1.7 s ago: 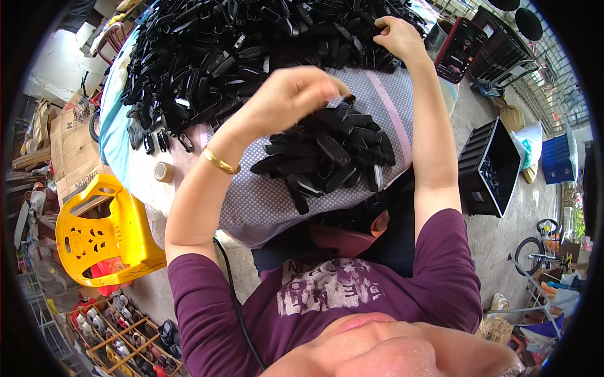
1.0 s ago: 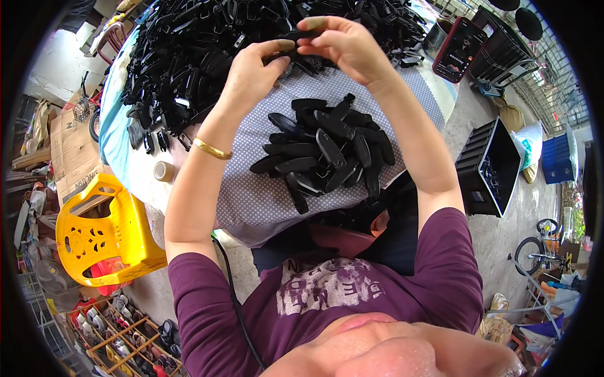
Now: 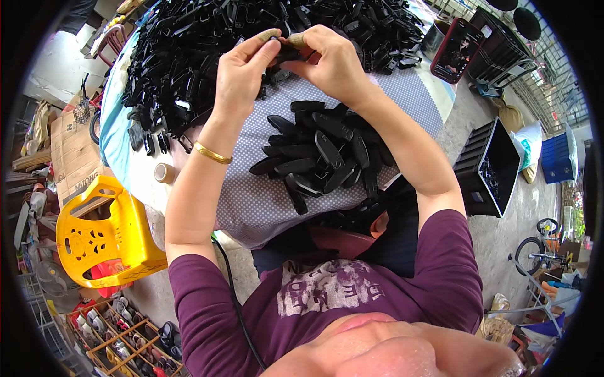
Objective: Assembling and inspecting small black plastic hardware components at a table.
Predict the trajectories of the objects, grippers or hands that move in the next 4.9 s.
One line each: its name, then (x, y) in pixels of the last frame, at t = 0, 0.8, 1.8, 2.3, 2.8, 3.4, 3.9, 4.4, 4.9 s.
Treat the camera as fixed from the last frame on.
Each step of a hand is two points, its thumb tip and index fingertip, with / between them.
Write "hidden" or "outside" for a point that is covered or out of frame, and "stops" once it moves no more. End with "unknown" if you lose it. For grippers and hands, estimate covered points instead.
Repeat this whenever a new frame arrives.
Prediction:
black plastic clip: (286, 50) (317, 103) (326, 140) stops
black plastic clip: hidden hidden (278, 75) (285, 74) (293, 49) (289, 48) (290, 51) (290, 115) (290, 115)
black plastic clip: hidden hidden hidden hidden hidden hidden hidden (307, 69) (293, 49)
left hand: (276, 43)/(277, 32) (331, 123)/(349, 93) (273, 85)/(284, 66) (287, 83)/(288, 66) (283, 52)/(280, 39) (277, 45)/(278, 29) (275, 46)/(283, 33) (309, 79)/(318, 60) (289, 49)/(291, 40)
right hand: (288, 63)/(286, 40) (415, 48)/(409, 39) (329, 42)/(327, 37) (316, 52)/(311, 49) (303, 45)/(295, 50) (287, 57)/(284, 49) (286, 74)/(284, 53) (397, 55)/(391, 42) (362, 27)/(358, 18)

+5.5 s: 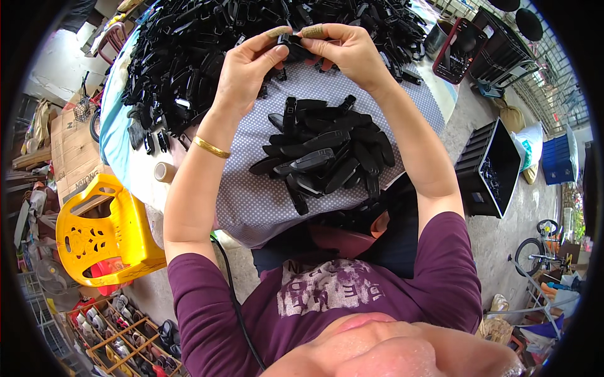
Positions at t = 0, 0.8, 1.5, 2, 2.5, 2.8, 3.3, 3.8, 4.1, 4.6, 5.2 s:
black plastic clip: (291, 44) (286, 50) (343, 128) (343, 128) (343, 128) (343, 128) (343, 128) hidden hidden hidden hidden
black plastic clip: hidden hidden hidden (288, 51) (286, 52) (290, 45) (311, 62) (310, 145) stops
black plastic clip: hidden hidden hidden hidden hidden hidden hidden hidden (326, 33) (287, 40) (287, 45)
left hand: (283, 49)/(285, 31) (275, 44)/(283, 31) (285, 68)/(271, 65) (277, 55)/(280, 48) (283, 54)/(286, 45) (279, 40)/(288, 35) (322, 76)/(317, 50) (318, 95)/(322, 74) (292, 84)/(300, 68) (282, 51)/(286, 33) (278, 44)/(279, 29)
right hand: (303, 44)/(297, 35) (287, 73)/(286, 52) (363, 36)/(369, 30) (301, 43)/(292, 39) (294, 49)/(293, 40) (292, 56)/(294, 52) (368, 40)/(368, 39) (394, 60)/(393, 54) (344, 36)/(331, 30) (303, 47)/(294, 41) (295, 50)/(293, 38)

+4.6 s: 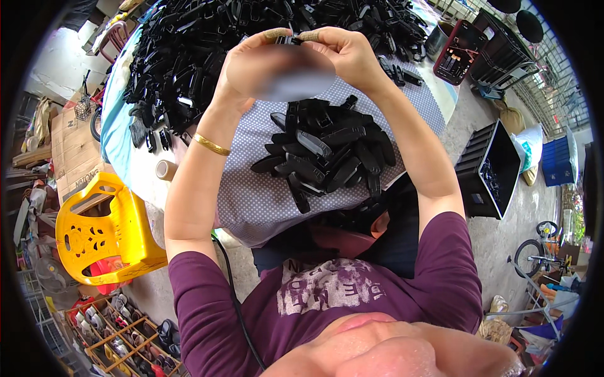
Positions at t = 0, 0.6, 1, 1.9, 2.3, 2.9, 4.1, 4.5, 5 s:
black plastic clip: (289, 41) (288, 45) (295, 52) (304, 116) stops
black plastic clip: hidden hidden hidden (282, 65) (298, 56) (292, 44) (292, 45) (295, 46) (314, 72)
left hand: (284, 51)/(288, 33) (280, 44)/(281, 29) (283, 47)/(293, 34) (285, 63)/(285, 52) (292, 62)/(290, 51) (291, 55)/(287, 43) (277, 41)/(283, 27) (293, 52)/(294, 32) (322, 93)/(327, 78)
right hand: (304, 47)/(295, 41) (296, 50)/(294, 38) (291, 71)/(291, 58) (358, 23)/(355, 17) (351, 20)/(351, 10) (296, 49)/(290, 28) (287, 65)/(288, 53) (317, 68)/(320, 49) (339, 85)/(337, 76)

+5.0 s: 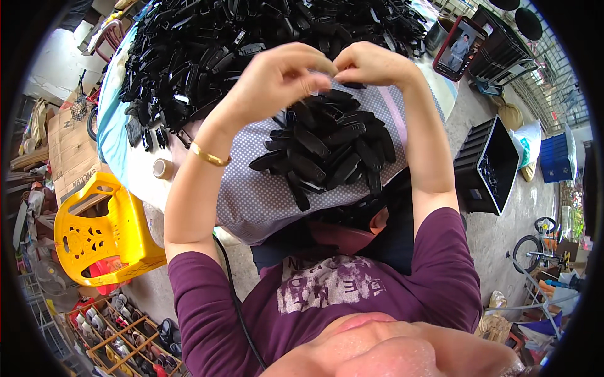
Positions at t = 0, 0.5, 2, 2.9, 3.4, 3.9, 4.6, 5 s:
black plastic clip: (314, 68) (331, 95) (331, 95) (331, 95) (331, 95) hidden hidden hidden
black plastic clip: hidden (315, 57) (282, 33) (276, 36) (278, 37) (278, 39) (281, 44) (284, 45)
left hand: (322, 89)/(328, 74) (303, 59)/(306, 42) (270, 36)/(271, 27) (269, 39)/(266, 25) (266, 33)/(272, 21) (270, 32)/(276, 22) (301, 42)/(297, 41) (304, 36)/(300, 40)
right hand: (339, 81)/(336, 72) (329, 71)/(319, 58) (292, 40)/(287, 20) (284, 44)/(283, 28) (274, 60)/(281, 49) (270, 56)/(278, 37) (262, 73)/(246, 26) (266, 64)/(246, 30)

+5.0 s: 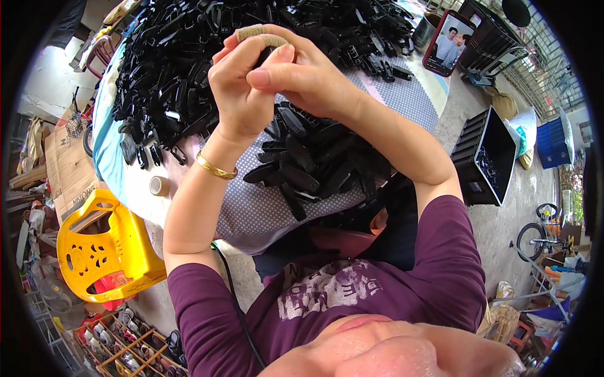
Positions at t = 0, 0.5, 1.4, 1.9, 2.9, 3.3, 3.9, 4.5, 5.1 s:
black plastic clip: (266, 57) (288, 79) (325, 124) stops
black plastic clip: hidden hidden (265, 56) (256, 52) (259, 49) (253, 50) (286, 116) stops
left hand: (286, 46)/(282, 50) (346, 134)/(347, 109) (257, 74)/(258, 55) (236, 42)/(238, 34) (243, 43)/(252, 29) (241, 43)/(247, 26) (225, 120)/(217, 111) (236, 58)/(243, 52) (236, 54)/(244, 45)
right hand: (249, 78)/(227, 44) (357, 14)/(364, 12) (271, 53)/(263, 44) (265, 53)/(258, 48) (259, 70)/(259, 56) (258, 72)/(252, 51) (272, 74)/(266, 65) (265, 53)/(250, 49) (253, 61)/(253, 45)

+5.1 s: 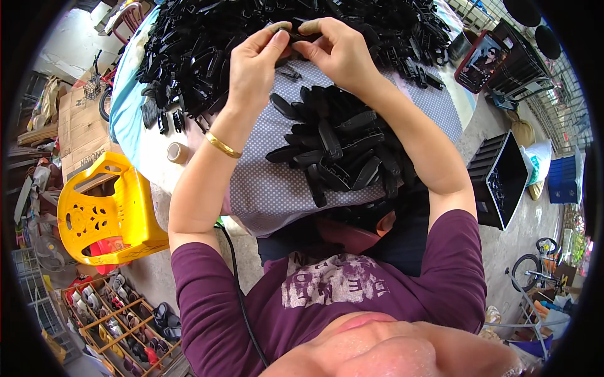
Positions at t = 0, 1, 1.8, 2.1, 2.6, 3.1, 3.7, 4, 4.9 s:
black plastic clip: (295, 37) (319, 108) (334, 102) stops
black plastic clip: hidden hidden (279, 41) (276, 44) (283, 40) (283, 43) (310, 94) stops
black plastic clip: hidden hidden hidden hidden hidden hidden hidden (303, 48) (280, 40)
left hand: (282, 33)/(290, 26) (355, 125)/(358, 93) (280, 55)/(276, 38) (271, 46)/(268, 31) (276, 45)/(273, 29) (270, 39)/(275, 23) (278, 67)/(274, 54) (267, 68)/(267, 57) (270, 45)/(270, 25)
right hand: (298, 44)/(300, 28) (322, 25)/(320, 9) (325, 19)/(323, 9) (290, 51)/(285, 32) (287, 51)/(285, 30) (288, 64)/(284, 52) (317, 63)/(315, 60) (314, 57)/(311, 50) (290, 51)/(283, 29)

